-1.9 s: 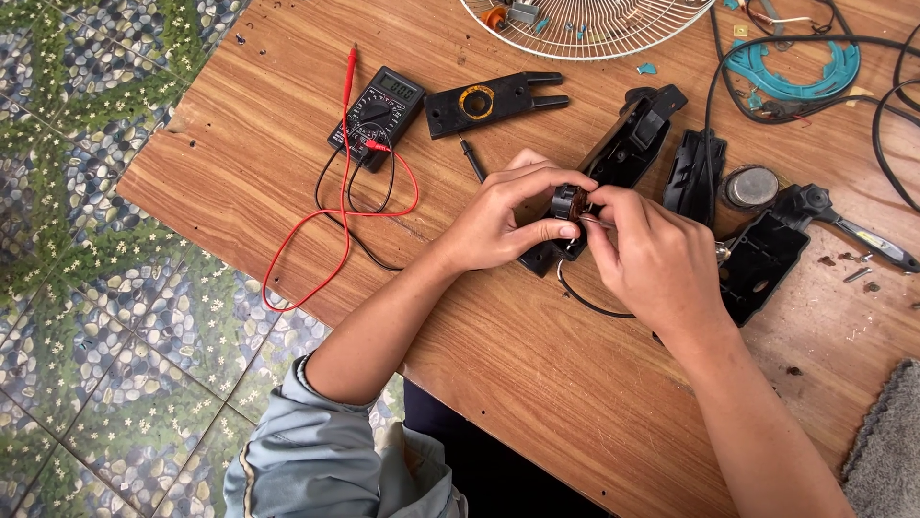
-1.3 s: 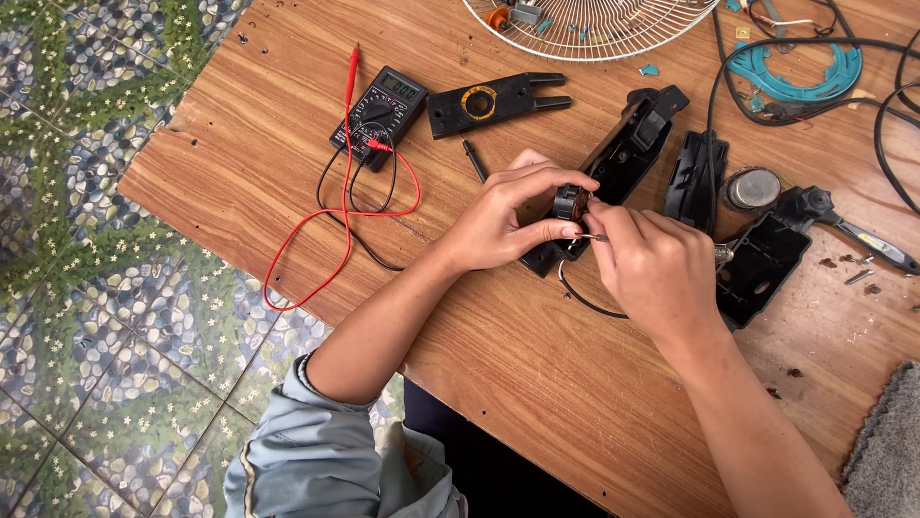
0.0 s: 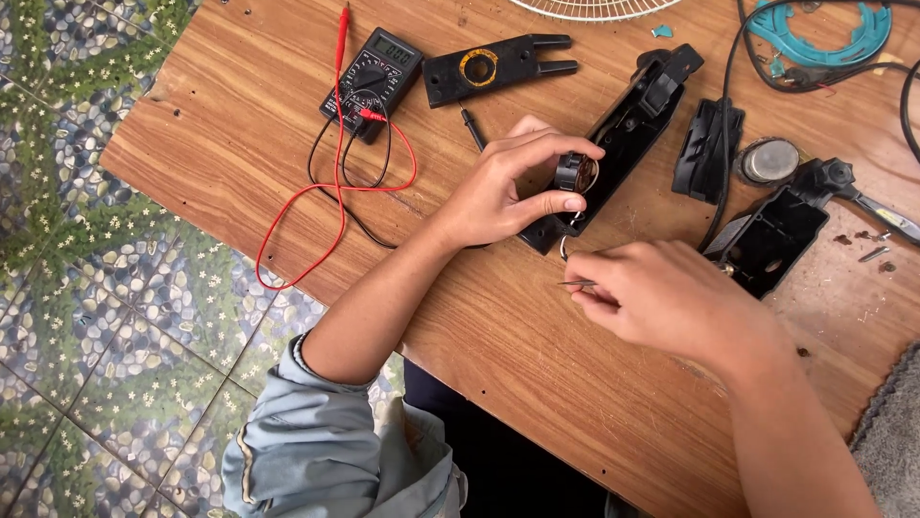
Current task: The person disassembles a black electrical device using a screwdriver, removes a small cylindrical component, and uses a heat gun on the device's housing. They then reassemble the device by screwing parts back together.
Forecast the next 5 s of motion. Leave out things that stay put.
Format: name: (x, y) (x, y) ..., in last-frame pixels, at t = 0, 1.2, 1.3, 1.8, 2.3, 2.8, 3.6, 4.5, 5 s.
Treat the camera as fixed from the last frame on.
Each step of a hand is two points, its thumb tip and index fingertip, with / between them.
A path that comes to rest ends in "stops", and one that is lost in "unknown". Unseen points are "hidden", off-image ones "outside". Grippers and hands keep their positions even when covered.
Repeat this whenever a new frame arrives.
small round black rotary switch: (575, 173) (577, 186) (578, 190) (582, 191) (579, 163) (577, 158) (599, 194) (596, 203) (602, 212)
clear-handled tester screwdriver: (582, 285) (650, 214) (644, 217) (641, 213) (640, 210) (622, 199) (664, 211) (667, 215) (661, 226)
long black housing with wiring: (624, 132) (624, 132) (624, 132) (624, 132) (636, 135) (632, 133) (645, 156) stops
left hand: (585, 214)/(598, 159) (588, 223)/(585, 167) (587, 227)/(588, 173) (583, 230)/(599, 173) (576, 196)/(590, 138) (575, 193)/(585, 131) (590, 229)/(601, 173) (591, 226)/(601, 185) (598, 242)/(607, 193)
right hand: (591, 300)/(594, 297) (614, 211)/(621, 154) (610, 216)/(611, 159) (607, 217)/(617, 165) (611, 213)/(618, 168) (611, 207)/(628, 175) (610, 216)/(622, 174) (619, 203)/(620, 190) (623, 221)/(617, 202)

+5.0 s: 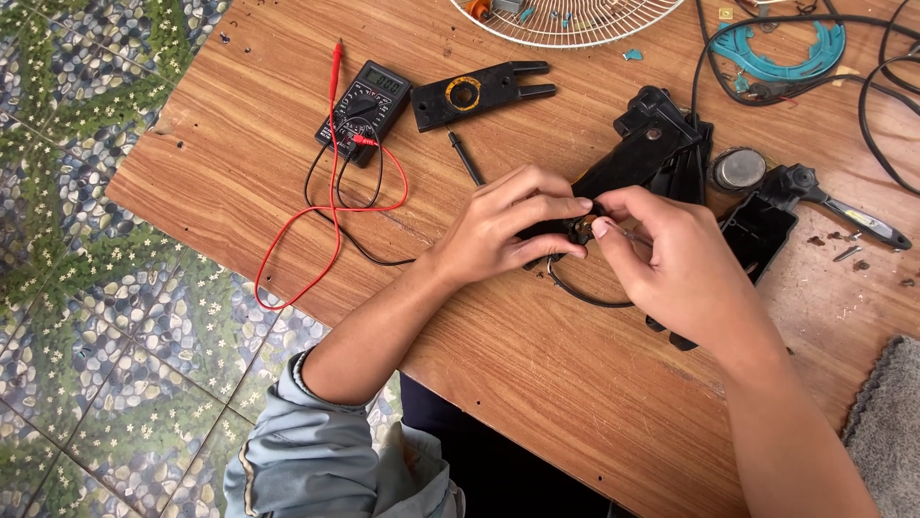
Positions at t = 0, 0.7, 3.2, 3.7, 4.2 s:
small round black rotary switch: (584, 226) (587, 222) (634, 263) stops
clear-handled tester screwdriver: (638, 237) hidden (837, 243) (843, 256) (844, 253)
right hand: (603, 234)/(596, 217) (600, 227)/(600, 214) (879, 366)/(798, 270) outside/(814, 284) (888, 387)/(808, 285)

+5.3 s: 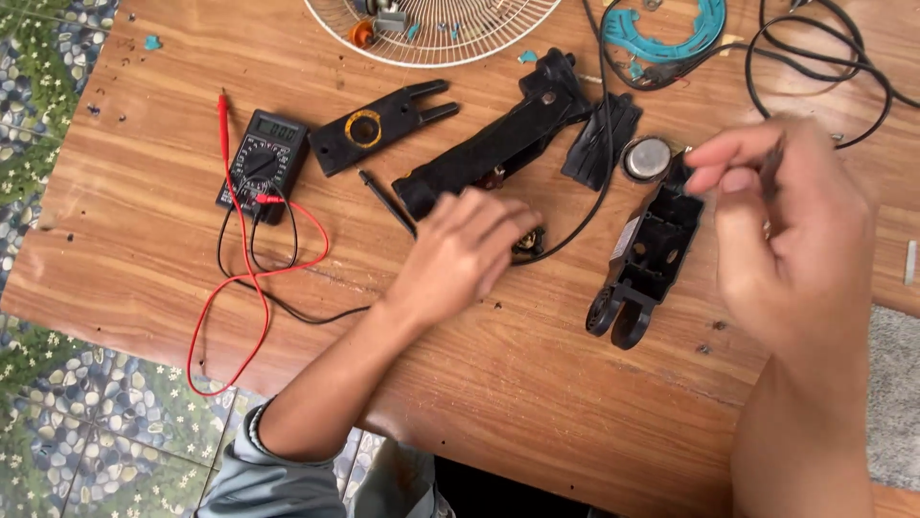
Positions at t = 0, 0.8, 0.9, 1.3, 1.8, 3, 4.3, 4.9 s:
small round black rotary switch: (529, 240) (532, 296) (538, 304) (543, 331) hidden hidden hidden hidden
clear-handled tester screwdriver: (772, 165) (822, 282) (810, 284) (856, 301) (777, 277) (701, 336) (612, 334) (615, 330)
black forked housing with orange ring: (654, 248) (654, 248) (654, 248) (654, 248) (654, 248) (630, 246) (635, 253) (636, 250)
left hand: (505, 233)/(532, 209) (536, 319)/(534, 274) (535, 326)/(533, 284) (565, 362)/(554, 286) (609, 352)/(591, 230) (569, 300)/(570, 237) (578, 315)/(576, 268) (579, 317)/(578, 269)
right hand: (722, 181)/(701, 161) (784, 291)/(813, 264) (764, 287)/(799, 251) (798, 317)/(851, 297) (759, 320)/(804, 304) (716, 330)/(732, 332) (617, 340)/(617, 331) (616, 338)/(621, 333)

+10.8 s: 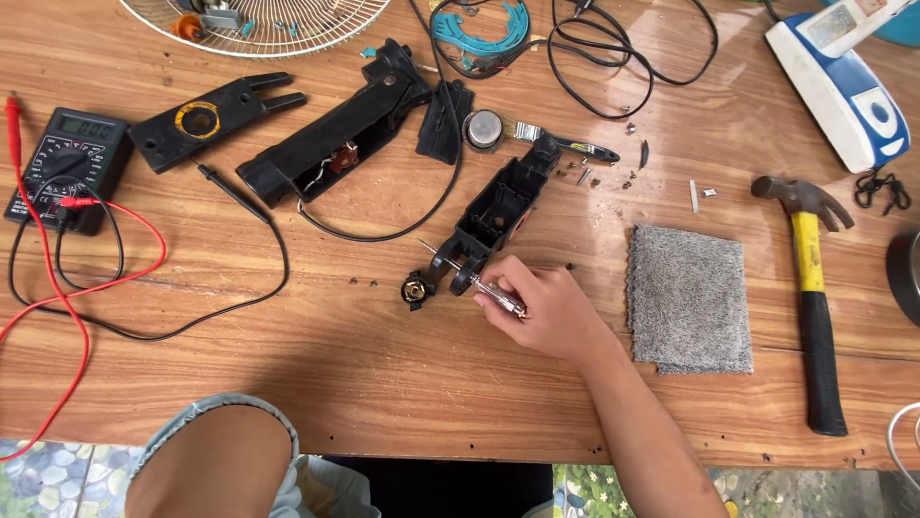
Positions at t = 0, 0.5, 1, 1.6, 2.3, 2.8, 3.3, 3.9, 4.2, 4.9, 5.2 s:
clear-handled tester screwdriver: (482, 285) (467, 270) (532, 250) (723, 225) (725, 206) (661, 212) (610, 214) (581, 212) (527, 264) (501, 249) (521, 252)
black forked housing with orange ring: (500, 210) (486, 198) (515, 190) (773, 199) (697, 158) (612, 175) (570, 180) (552, 181) (500, 202) (485, 185) (501, 192)
right hand: (482, 295)/(484, 280) (475, 286)/(486, 279) (524, 249)/(530, 246) (703, 231)/(688, 220) (697, 234)/(666, 235) (648, 255)/(613, 268) (619, 233)/(579, 268) (600, 233)/(566, 263) (556, 244)/(536, 255) (502, 265)/(504, 254) (530, 257)/(514, 269)

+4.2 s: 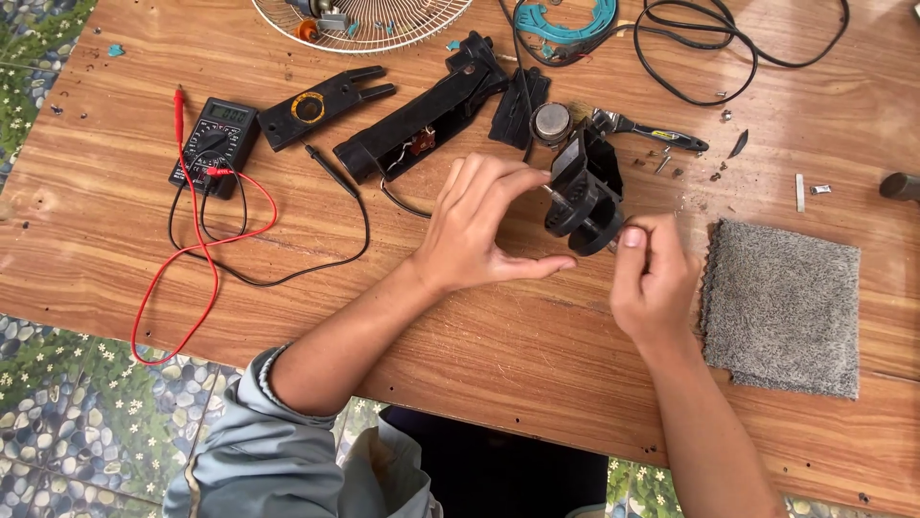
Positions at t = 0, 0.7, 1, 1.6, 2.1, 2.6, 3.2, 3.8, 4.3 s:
clear-handled tester screwdriver: (609, 242) (581, 224) (603, 229) (872, 247) (878, 252) (866, 232) (853, 209) (878, 223) (862, 216)
black forked housing with orange ring: (585, 180) (567, 159) (583, 167) (722, 129) (865, 90) (894, 233) (907, 177) (913, 180) (886, 116)
left hand: (574, 254)/(549, 174) (556, 220)/(529, 168) (560, 236)/(555, 176) (560, 237)/(550, 171) (557, 229)/(548, 167) stops
right hand: (641, 222)/(620, 233) (581, 239)/(585, 229) (612, 233)/(595, 246) (915, 254)/(869, 235) outside/(875, 236) (881, 212)/(833, 212) (850, 219)/(807, 222) (879, 239)/(829, 234) (873, 241)/(815, 237)

